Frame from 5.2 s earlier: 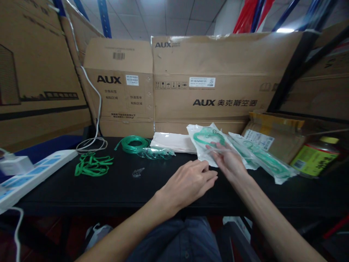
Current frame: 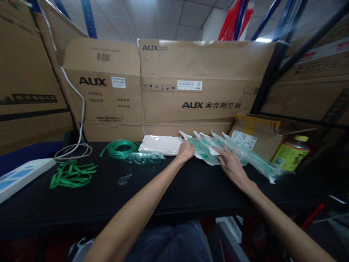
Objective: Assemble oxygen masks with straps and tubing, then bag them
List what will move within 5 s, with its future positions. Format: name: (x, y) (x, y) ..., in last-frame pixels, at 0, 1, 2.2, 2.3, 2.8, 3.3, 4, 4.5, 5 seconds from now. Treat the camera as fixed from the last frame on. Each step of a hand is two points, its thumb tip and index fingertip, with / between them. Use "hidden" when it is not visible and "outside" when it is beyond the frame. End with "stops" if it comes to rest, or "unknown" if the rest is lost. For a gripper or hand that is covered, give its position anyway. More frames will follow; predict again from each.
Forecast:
bagged oxygen mask: (201, 150) (198, 151) (200, 151) (200, 151) (198, 152) (191, 150) stops
bagged oxygen mask: (257, 161) (243, 145) (236, 144) (236, 143) (229, 141) (239, 149) (256, 163) stops
clear green oxygen mask: hidden hidden hidden hidden hidden hidden (151, 157) (161, 159) (157, 182)
left hand: (195, 145)/(192, 143) (193, 146)/(189, 142) (196, 147)/(197, 142) (195, 147)/(196, 141) (194, 148)/(196, 145) (195, 161)/(197, 159) (147, 159)/(148, 152) (144, 157)/(145, 149) (132, 175)/(132, 175)
right hand: (219, 155)/(212, 148) (257, 152)/(252, 154) (224, 134)/(225, 132) (223, 133)/(224, 130) (215, 128)/(216, 124) unknown

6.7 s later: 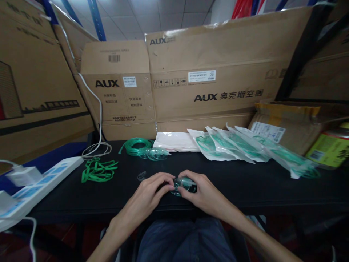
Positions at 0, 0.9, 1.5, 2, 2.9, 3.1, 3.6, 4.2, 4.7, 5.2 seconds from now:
clear green oxygen mask: (183, 186) (185, 186) (183, 184) (181, 180) (182, 191) (182, 191) (182, 190) (181, 191) (183, 192) (184, 196)
small metal nose clip: hidden (175, 184) (171, 186) (173, 179) (176, 186) (175, 188) (176, 185) (178, 187) (179, 188) (179, 189)
left hand: (170, 186)/(174, 190) (174, 189)/(172, 187) (171, 181)/(169, 194) (172, 180)/(173, 188) (173, 184)/(172, 187) (173, 185)/(172, 189) (172, 186)/(172, 192) (173, 190)/(174, 195) stops
right hand: (179, 189)/(177, 184) (180, 192)/(176, 186) (180, 191)/(177, 184) (183, 180)/(179, 171) (180, 185)/(177, 188) (179, 186)/(176, 188) (181, 185)/(176, 188) (182, 187)/(178, 190) (183, 187)/(178, 189) (185, 190)/(179, 190)

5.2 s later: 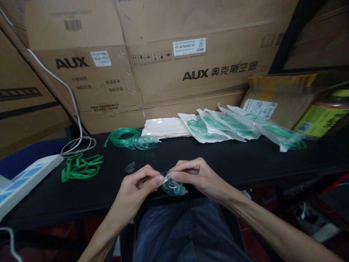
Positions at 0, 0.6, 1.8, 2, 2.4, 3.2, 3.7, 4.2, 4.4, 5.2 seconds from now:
clear green oxygen mask: (173, 184) (172, 184) (172, 186) (172, 186) (172, 185) (171, 176) (171, 175) (171, 176) (171, 180) (169, 190)
small metal nose clip: (167, 178) (168, 177) (167, 179) (167, 179) (168, 177) (161, 175) (162, 175) (163, 177) (162, 180) (163, 192)
left hand: (163, 178)/(162, 186) (162, 176)/(161, 182) (164, 180)/(162, 184) (165, 180)/(160, 188) (165, 179)/(159, 190) (165, 171)/(162, 178) (162, 171)/(165, 176) (162, 177)/(164, 188) (161, 178)/(160, 194) (162, 199)/(161, 212)
right hand: (172, 178)/(167, 178) (173, 178)/(167, 178) (170, 180)/(169, 181) (170, 182)/(167, 183) (172, 179)/(168, 181) (160, 192)/(161, 168) (164, 188)/(160, 170) (164, 190)/(160, 172) (164, 194)/(160, 175) (164, 214)/(157, 187)

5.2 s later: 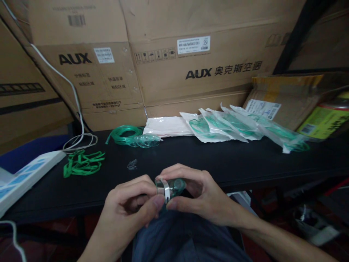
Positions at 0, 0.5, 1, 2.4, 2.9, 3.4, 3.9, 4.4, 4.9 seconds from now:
clear green oxygen mask: (172, 188) (171, 192) (169, 184) (163, 184) (166, 184) (163, 183) stops
small metal nose clip: (166, 190) (165, 192) (165, 185) (167, 178) (165, 173) (160, 175) (163, 178) (163, 175) hidden
left hand: (165, 197)/(164, 209) (165, 197)/(161, 216) (154, 182)/(156, 185) (159, 182)/(163, 172) (157, 181)/(159, 179) (154, 179)/(157, 179) (157, 180)/(161, 179) (156, 177)/(161, 175) (157, 176)/(164, 171)
right hand: (168, 211)/(160, 185) (167, 211)/(158, 188) (166, 198)/(159, 181) (164, 202)/(157, 175) (171, 198)/(165, 175) (172, 192)/(160, 171) (169, 185)/(165, 192) (168, 186)/(162, 186) (169, 181)/(162, 187)

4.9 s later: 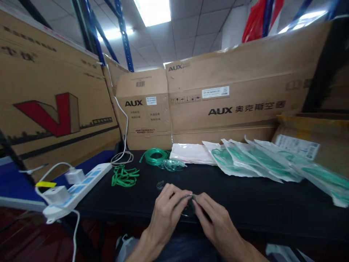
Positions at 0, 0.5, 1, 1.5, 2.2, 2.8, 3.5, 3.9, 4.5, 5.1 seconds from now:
clear green oxygen mask: (189, 207) (196, 196) (203, 190) (221, 187) (220, 190) (211, 189) (210, 188) (209, 189) (205, 187) (205, 190)
green elastic strap: hidden (128, 175) (130, 155) (190, 178) (195, 184) (197, 182) (195, 182) stops
left hand: (186, 197)/(191, 194) (141, 171)/(140, 172) (133, 149)/(133, 149) (188, 177)/(188, 176) (193, 195)/(193, 197) (198, 188)/(197, 186) (198, 191)/(196, 192) (197, 192)/(196, 193) (194, 192)/(193, 194) (197, 192)/(194, 190)
right hand: (195, 204)/(189, 209) (199, 182)/(198, 191) (204, 179)/(204, 188) (220, 172)/(224, 178) (216, 177)/(212, 176) (204, 188)/(207, 188) (203, 188)/(207, 188) (202, 189)/(207, 189) (201, 192)/(203, 187) (196, 207)/(198, 188)

